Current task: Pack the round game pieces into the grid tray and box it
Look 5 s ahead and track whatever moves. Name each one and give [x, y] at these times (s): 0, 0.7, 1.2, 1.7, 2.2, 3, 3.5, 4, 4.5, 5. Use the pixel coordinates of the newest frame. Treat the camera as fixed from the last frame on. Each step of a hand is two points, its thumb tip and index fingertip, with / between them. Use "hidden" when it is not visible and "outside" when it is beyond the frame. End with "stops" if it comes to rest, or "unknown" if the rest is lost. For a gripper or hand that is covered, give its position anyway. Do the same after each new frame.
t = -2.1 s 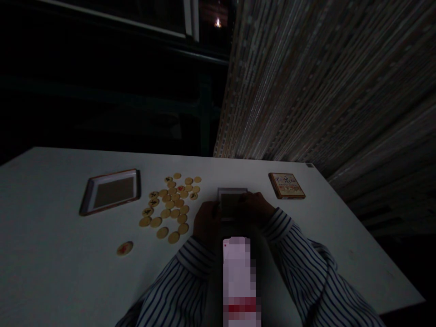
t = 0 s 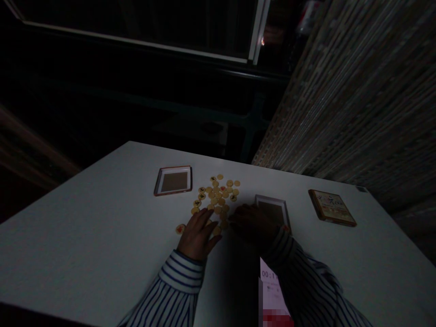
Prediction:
round wooden piece with black character: [217, 231] [217, 231] [217, 231] [217, 231] [217, 231] [217, 231] [217, 231] [208, 224] stops
left hand: [218, 235]/[217, 224] [214, 228]/[216, 217] [208, 224]/[209, 212] [204, 217]/[204, 211] [205, 217]/[206, 213] [212, 221]/[211, 223] [200, 217]/[200, 216] [209, 227]/[209, 222] stops
right hand: [232, 225]/[229, 223] [231, 222]/[227, 219] [230, 221]/[227, 219] [230, 222]/[226, 219] [223, 225]/[221, 218] [213, 227]/[214, 225] [234, 211]/[235, 211] stops

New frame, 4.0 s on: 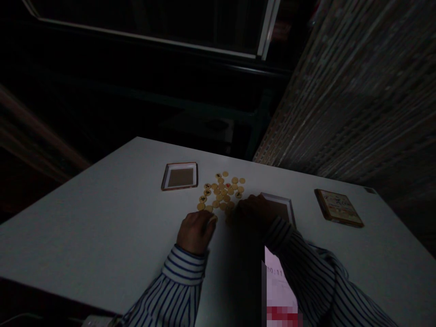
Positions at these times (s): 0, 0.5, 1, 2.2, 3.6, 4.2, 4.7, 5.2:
round wooden piece with black character: [213, 219] [214, 220] [215, 219] [211, 212] [181, 212] hidden hidden hidden
left hand: [215, 221]/[214, 217] [215, 224]/[215, 218] [216, 223]/[216, 217] [207, 212]/[209, 208] [181, 206]/[182, 203] [188, 204]/[191, 200] [188, 205]/[192, 201] [193, 209]/[195, 199]
right hand: [241, 210]/[242, 210] [240, 211]/[241, 210] [239, 209]/[241, 210] [234, 212]/[234, 212] [215, 225]/[216, 223] [211, 218]/[213, 213] [208, 208]/[210, 208] [204, 200]/[204, 201]

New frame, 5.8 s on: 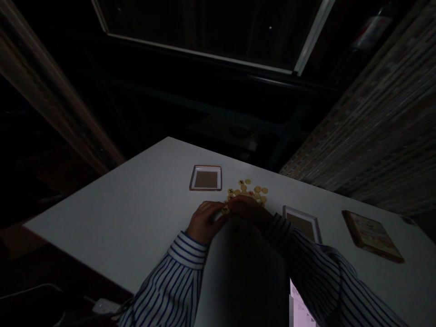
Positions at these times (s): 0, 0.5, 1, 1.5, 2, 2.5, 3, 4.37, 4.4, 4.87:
round wooden piece with black character: [224, 209] [211, 208] [210, 211] [211, 211] hidden hidden hidden hidden hidden hidden
left hand: [227, 215]/[227, 207] [212, 210]/[212, 203] [210, 212]/[211, 205] [211, 211]/[211, 205] [212, 210]/[216, 203] [221, 214]/[222, 202] [228, 216]/[230, 207] [226, 214]/[227, 209] [226, 212]/[227, 207] [228, 202]/[234, 197]
right hand: [229, 207]/[229, 207] [234, 209]/[232, 208] [226, 214]/[227, 209] [224, 215]/[226, 211] [227, 210]/[226, 211] [229, 203]/[227, 208] [231, 209]/[228, 213] [237, 213]/[240, 210] stops

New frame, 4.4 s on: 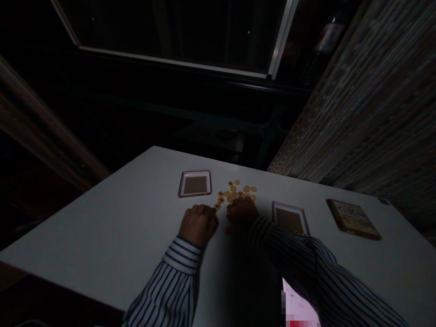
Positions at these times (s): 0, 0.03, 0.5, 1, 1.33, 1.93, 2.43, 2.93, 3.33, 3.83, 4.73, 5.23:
left hand: [216, 217]/[217, 212] [216, 215]/[217, 210] [218, 204]/[224, 199] [226, 207]/[228, 199] [231, 208]/[232, 201] [229, 213]/[230, 207] [228, 217]/[228, 213] [228, 219]/[228, 213] [230, 216]/[233, 209] [241, 223]/[245, 213] [243, 231]/[247, 223] [244, 235]/[244, 229]
right hand: [228, 214]/[231, 212] [228, 214]/[231, 212] [228, 215]/[232, 213] [234, 200]/[231, 204] [232, 202]/[230, 207] [242, 212]/[240, 212] [245, 224]/[244, 221] [246, 227]/[241, 221] [247, 228]/[243, 226] [249, 219]/[248, 222] [262, 214]/[259, 215] [254, 215]/[253, 211]

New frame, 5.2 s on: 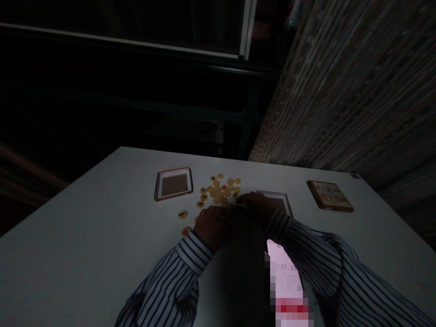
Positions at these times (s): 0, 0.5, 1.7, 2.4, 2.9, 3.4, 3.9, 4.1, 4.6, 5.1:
round wooden piece with red character: hidden hidden [223, 204] [224, 205] [223, 205] [225, 204] [237, 204] [244, 204] [258, 203] [268, 203]
left hand: [230, 230]/[230, 224] [221, 218]/[220, 213] [220, 209]/[220, 200] [225, 209]/[223, 201] [224, 209]/[223, 202] [227, 209]/[225, 201] [238, 209]/[237, 200] [245, 209]/[244, 200] [259, 208]/[258, 200] [269, 205]/[267, 200]
right hand: [238, 208]/[237, 204] [230, 209]/[232, 209] [227, 202]/[226, 203] [226, 203]/[225, 205] [238, 192]/[235, 193] [259, 192]/[254, 190] [271, 192]/[265, 190] [274, 193]/[269, 192] [275, 200]/[273, 202] [278, 200]/[277, 202]

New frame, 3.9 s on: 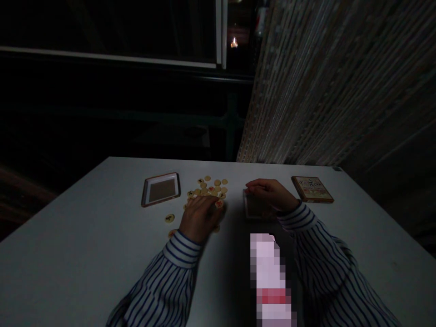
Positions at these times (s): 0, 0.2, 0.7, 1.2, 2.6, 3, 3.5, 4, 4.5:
round wooden piece with red character: [219, 203] [226, 203] [240, 201] [250, 201] hidden hidden hidden hidden hidden
left hand: [220, 208]/[219, 200] [227, 208]/[226, 200] [241, 206]/[240, 198] [251, 203]/[249, 198] [249, 205]/[250, 200] [247, 204]/[250, 201] [248, 205]/[250, 201] [244, 208]/[245, 204] [244, 212]/[245, 205]
right hand: [249, 190]/[245, 188] [252, 191]/[249, 190] [254, 197]/[254, 199] [258, 197]/[258, 199] [256, 202]/[251, 200] [252, 205]/[250, 203] [251, 207]/[252, 206] [257, 208]/[255, 205] [257, 212]/[257, 211]

